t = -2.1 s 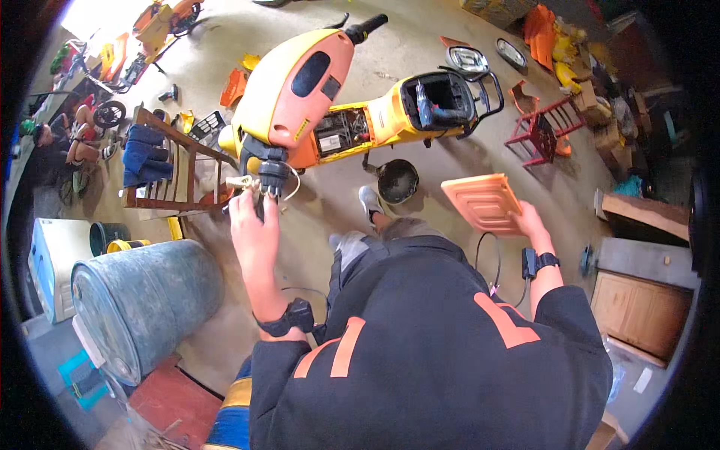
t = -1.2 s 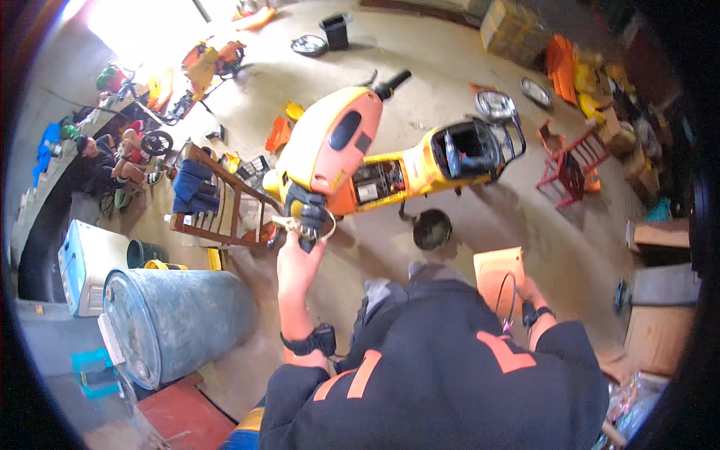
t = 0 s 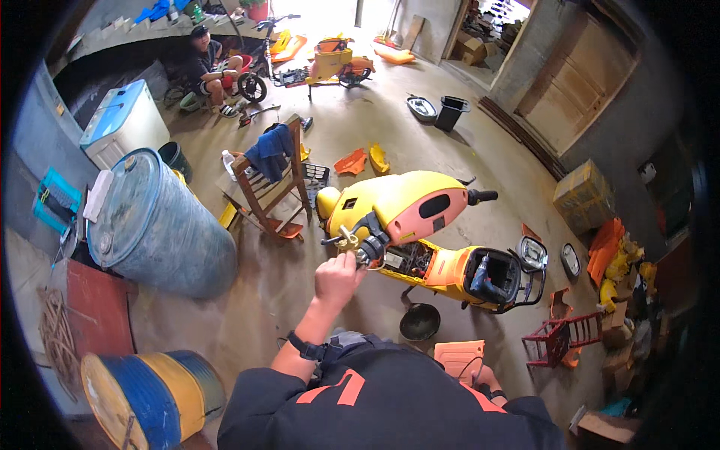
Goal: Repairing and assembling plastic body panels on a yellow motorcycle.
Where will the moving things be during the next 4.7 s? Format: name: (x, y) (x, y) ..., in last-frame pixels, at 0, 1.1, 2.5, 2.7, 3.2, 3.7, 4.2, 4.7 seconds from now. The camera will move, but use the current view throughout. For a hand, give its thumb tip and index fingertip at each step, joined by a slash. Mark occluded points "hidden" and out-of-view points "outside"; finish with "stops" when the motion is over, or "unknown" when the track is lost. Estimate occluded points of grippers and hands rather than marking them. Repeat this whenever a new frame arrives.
orange plastic cover panel: (459, 359) (450, 328) (464, 362) (461, 362) (471, 365) (459, 356) (463, 378) (460, 364)
left hand: (366, 265)/(350, 256) (360, 263)/(357, 261) (340, 259)/(323, 224) (338, 250)/(325, 228) (348, 255)/(332, 237) (361, 249)/(339, 198) (351, 255)/(329, 229) (358, 254)/(338, 236)
right hand: (470, 376)/(472, 371) (468, 337)/(468, 329) (472, 370)/(471, 369) (470, 367)/(469, 367) (473, 375)/(471, 372) (466, 363)/(467, 364) (465, 390)/(466, 387) (466, 376)/(466, 375)

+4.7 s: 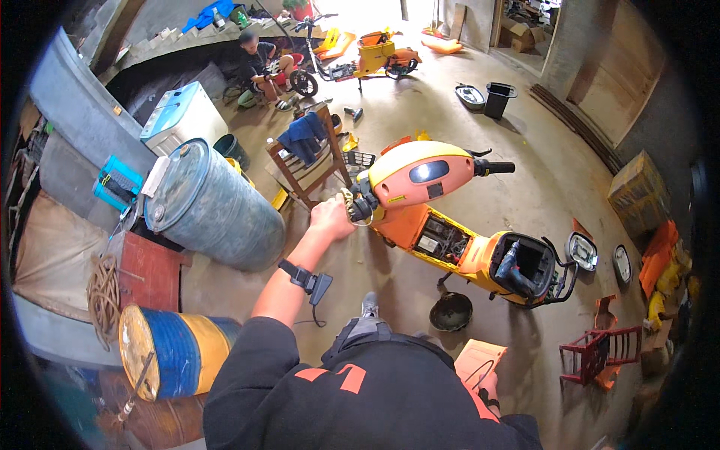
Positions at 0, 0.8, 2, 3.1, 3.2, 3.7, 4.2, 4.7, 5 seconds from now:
orange plastic cover panel: (478, 361) (477, 375) (476, 369) (473, 378) (474, 377) (469, 379) (463, 384) (470, 362) (483, 325)
left hand: (355, 221)/(339, 204) (353, 224)/(337, 212) (351, 226)/(338, 216) (353, 219)/(331, 195) (351, 219)/(330, 193) (344, 214)/(327, 199) (343, 215)/(332, 189) (347, 231)/(338, 193) (349, 230)/(340, 194)
right hand: (481, 375)/(482, 375) (478, 390)/(478, 386) (477, 381)/(478, 379) (474, 389)/(475, 388) (475, 390)/(476, 388) (472, 385)/(474, 384) (469, 390)/(471, 389) (482, 367)/(484, 364) (493, 336)/(498, 332)

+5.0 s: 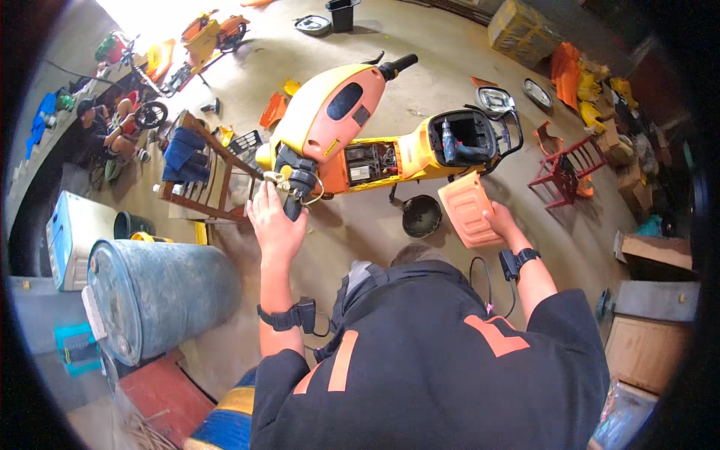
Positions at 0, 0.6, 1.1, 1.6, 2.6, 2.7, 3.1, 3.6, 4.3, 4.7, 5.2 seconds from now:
orange plastic cover panel: (469, 209) (471, 202) (480, 205) (482, 206) (473, 195) (468, 196) (445, 191) (442, 205) (442, 216) stops
left hand: (301, 211)/(267, 183) (302, 212)/(280, 190) (297, 211)/(276, 189) (296, 209)/(276, 189) (300, 211)/(280, 193) (299, 214)/(281, 196) (382, 230)/(377, 217) (454, 233)/(448, 214) (449, 230)/(444, 218) (452, 235)/(452, 217) (451, 235)/(443, 220)
right hand: (485, 213)/(487, 207) (500, 207)/(502, 211) (526, 222)/(519, 220) (528, 221)/(521, 218) (522, 209)/(514, 208) (519, 205)/(510, 204) (481, 177)/(474, 185) (454, 186)/(446, 188) (452, 196)/(448, 199) (455, 198)/(450, 200) (451, 201)/(445, 204)

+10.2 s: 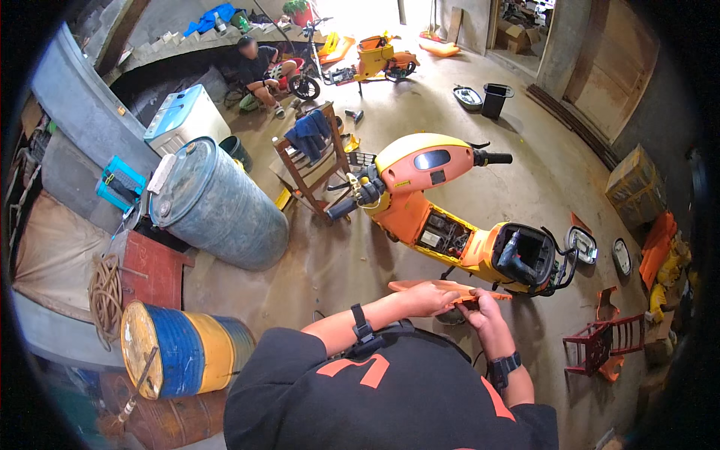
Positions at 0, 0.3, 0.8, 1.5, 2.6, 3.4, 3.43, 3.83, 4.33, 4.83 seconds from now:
orange plastic cover panel: (452, 290) (456, 284) (455, 288) (458, 286) (473, 267) (477, 257) (477, 257) (475, 264) (490, 265) (482, 291)
left hand: (450, 309)/(455, 297) (452, 309)/(459, 294) (453, 307)/(457, 294) (453, 303)/(448, 295) (450, 308)/(452, 300) (451, 309)/(452, 301) (452, 309)/(452, 301) (452, 308)/(452, 300) (458, 311)/(460, 304) (433, 289)/(438, 306)
right hand: (472, 290)/(468, 287) (474, 289)/(470, 286) (472, 288)/(468, 284) (475, 287)/(472, 284) (477, 283)/(476, 279) (476, 281)/(475, 277) (476, 282)/(475, 278) (479, 282)/(478, 278) (487, 287)/(489, 279) (494, 299)/(489, 293)

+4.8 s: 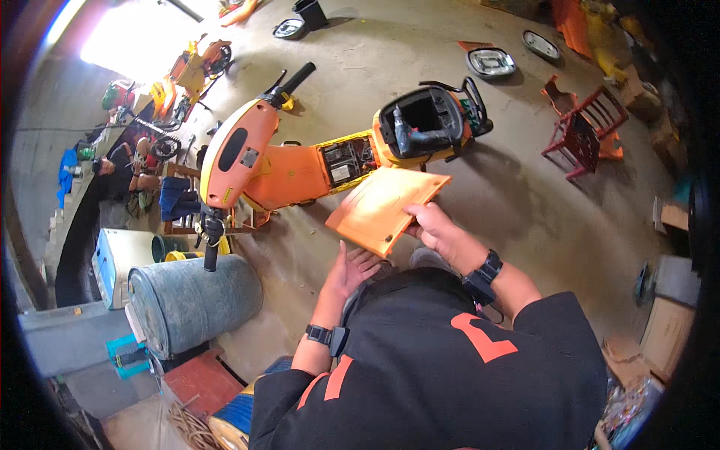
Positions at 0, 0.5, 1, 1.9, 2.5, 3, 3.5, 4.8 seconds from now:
orange plastic cover panel: (386, 208) (349, 225) (338, 281) (361, 230) (284, 280) (321, 261) (287, 294) (284, 283)
blue cordless drill: (408, 135) (408, 135) (408, 135) (418, 64) (445, 10) (414, 164) (430, 183) (434, 180)
left hand: (342, 242)/(367, 245) (339, 231)/(345, 228) (336, 285)/(336, 284) (380, 240)/(369, 235) (371, 277)/(330, 269) (376, 274)/(354, 242) (385, 267)/(355, 257) (375, 264)/(337, 256)
right hand: (404, 206)/(397, 202) (396, 190)/(406, 191) (424, 158)/(415, 129) (444, 85)/(414, 90) (480, 15)/outside (449, 156)/(398, 154) (459, 176)/(403, 171) (461, 175)/(406, 167)

